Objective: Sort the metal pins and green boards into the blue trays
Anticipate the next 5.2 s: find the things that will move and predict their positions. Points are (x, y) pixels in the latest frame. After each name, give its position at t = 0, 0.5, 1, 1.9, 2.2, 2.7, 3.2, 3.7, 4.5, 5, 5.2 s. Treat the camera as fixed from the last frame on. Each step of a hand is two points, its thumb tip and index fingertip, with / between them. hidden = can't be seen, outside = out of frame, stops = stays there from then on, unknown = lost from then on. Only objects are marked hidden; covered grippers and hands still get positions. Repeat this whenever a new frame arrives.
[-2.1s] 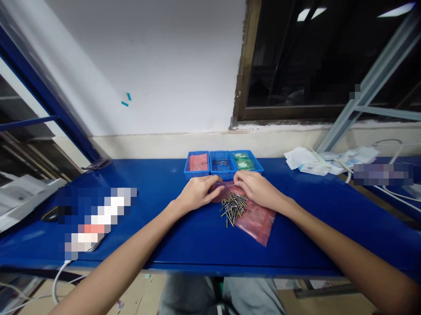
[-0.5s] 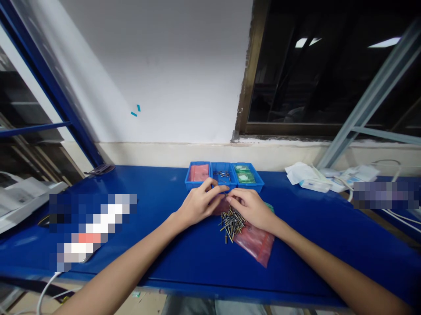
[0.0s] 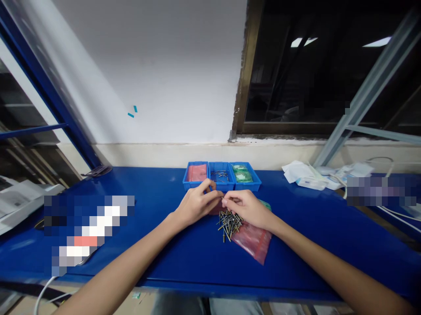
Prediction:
small pink plastic bag: (218, 207) (218, 207) (218, 207) (218, 207) (218, 207) (218, 207) (218, 207) (218, 207) (217, 203) (211, 189) (211, 186)
left hand: (218, 198)/(221, 195) (220, 193)/(221, 186) (220, 192)/(220, 195) (221, 193)/(221, 193) (222, 192)/(222, 188) (214, 192)/(219, 190) (214, 194)/(219, 193) (215, 198)/(220, 198) (216, 204)/(213, 197) (213, 186)/(212, 186) (212, 182)/(210, 181)
right hand: (224, 200)/(225, 209) (225, 198)/(223, 201) (224, 197)/(223, 202) (225, 196)/(223, 198) (228, 189)/(225, 192) (238, 181)/(234, 185) (251, 204)/(254, 200) (260, 211)/(258, 202) (226, 214)/(226, 209) (224, 213)/(226, 213) (225, 209)/(226, 208)

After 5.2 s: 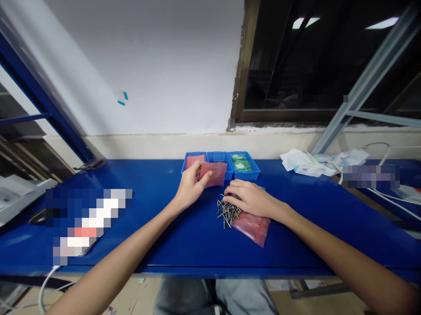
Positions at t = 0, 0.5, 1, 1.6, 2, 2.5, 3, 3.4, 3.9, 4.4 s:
small pink plastic bag: (213, 173) (220, 179) (230, 174) (228, 178) (231, 179) (220, 183) (234, 182) (224, 174) (212, 160) (196, 163)
left hand: (212, 172)/(210, 170) (211, 165)/(212, 162) (226, 192)/(230, 174) (226, 182)/(220, 164) (213, 181)/(220, 161) (219, 183)/(217, 190) (227, 192)/(219, 182) (216, 184)/(220, 177) (208, 168)/(208, 164) (187, 163)/(192, 161)
right hand: (225, 197)/(227, 197) (233, 184)/(227, 178) (229, 180)/(232, 186) (231, 179)/(234, 163) (235, 176)/(237, 156) (234, 177)/(234, 161) (232, 180)/(233, 164) (232, 180)/(230, 164) (214, 161)/(215, 161) (199, 167)/(198, 158)

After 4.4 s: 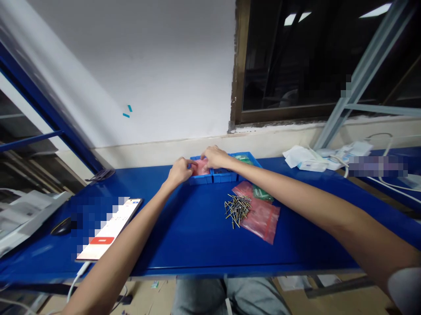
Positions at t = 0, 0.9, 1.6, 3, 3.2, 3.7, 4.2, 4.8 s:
green board in clear bag: (262, 192) (262, 192) (262, 192) (261, 190) (259, 185) (244, 183) (240, 175) (241, 181)
left hand: (191, 167)/(196, 164) (193, 170)/(199, 169) (194, 162)/(194, 154) (231, 187)/(236, 184) (232, 187)/(236, 183) (241, 190)/(239, 185) (238, 184)/(237, 165) (233, 186)/(241, 166)
right hand: (203, 170)/(201, 161) (206, 174)/(205, 170) (207, 159)/(205, 149) (253, 184)/(257, 181) (251, 182)/(253, 180) (244, 176)/(239, 174) (243, 179)/(246, 185) (246, 179)/(248, 192)

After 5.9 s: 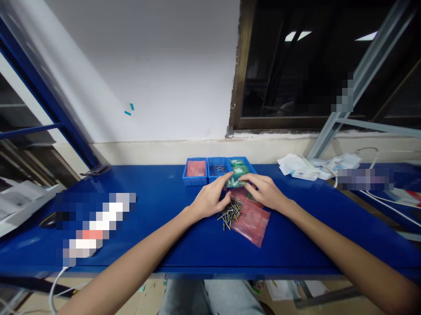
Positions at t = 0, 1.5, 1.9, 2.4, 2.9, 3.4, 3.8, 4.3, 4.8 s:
green board in clear bag: (237, 178) (230, 185) (243, 170) (251, 164) (244, 166) (240, 166) stops
left hand: (229, 193)/(233, 173) (226, 182)/(226, 177) (230, 187)/(236, 175) (229, 181)/(234, 178) (247, 177)/(243, 170) (242, 173)/(243, 169) (242, 173)/(242, 170) (242, 172)/(242, 168) (219, 197)/(221, 195)
right hand: (243, 184)/(236, 183) (232, 186)/(235, 186) (249, 168)/(252, 165) (256, 168)/(258, 168) (252, 170)/(247, 160) (250, 163)/(247, 166) (252, 166)/(246, 164) (251, 164)/(246, 162) (230, 196)/(230, 197)

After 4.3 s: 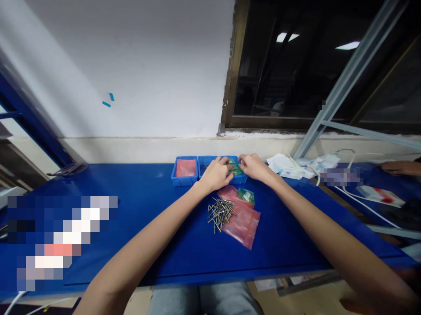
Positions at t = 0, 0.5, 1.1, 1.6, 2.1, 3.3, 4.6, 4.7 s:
thin metal pin: hidden hidden hidden (212, 200) (213, 197) (213, 189) (222, 176) (221, 168)
left hand: (234, 172)/(234, 168) (210, 199)/(212, 196) (212, 199)/(213, 200) (211, 202)/(211, 199) (209, 197)/(209, 196) (210, 190)/(216, 182) (204, 181)/(207, 178) (202, 181)/(205, 177)
right hand: (243, 164)/(237, 161) (222, 197)/(221, 198) (221, 197)/(219, 200) (218, 202)/(218, 203) (217, 197)/(216, 198) (216, 193)/(213, 194) (224, 178)/(220, 181) (222, 170)/(220, 172)

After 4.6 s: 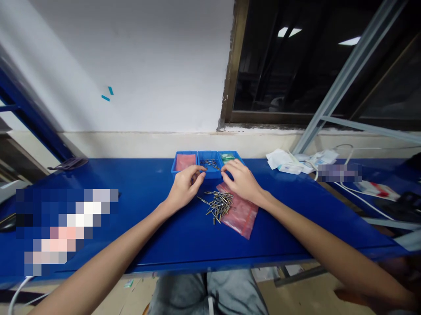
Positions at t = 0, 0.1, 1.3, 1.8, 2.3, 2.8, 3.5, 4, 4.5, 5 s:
thin metal pin: hidden hidden (208, 193) (210, 187) (212, 184) stops
left hand: (204, 175)/(207, 172) (202, 175)/(205, 172) (205, 193)/(206, 193) (204, 184)/(206, 187) (209, 186)/(211, 183) (208, 186)/(210, 184) (207, 183)/(210, 180) (208, 186)/(211, 184) (209, 183)/(211, 181) (211, 184)/(215, 177)
right hand: (224, 172)/(220, 175) (222, 165)/(220, 166) (212, 192)/(211, 194) (214, 188)/(213, 191) (214, 185)/(213, 191) (214, 185)/(213, 187) (213, 186)/(214, 193) stops

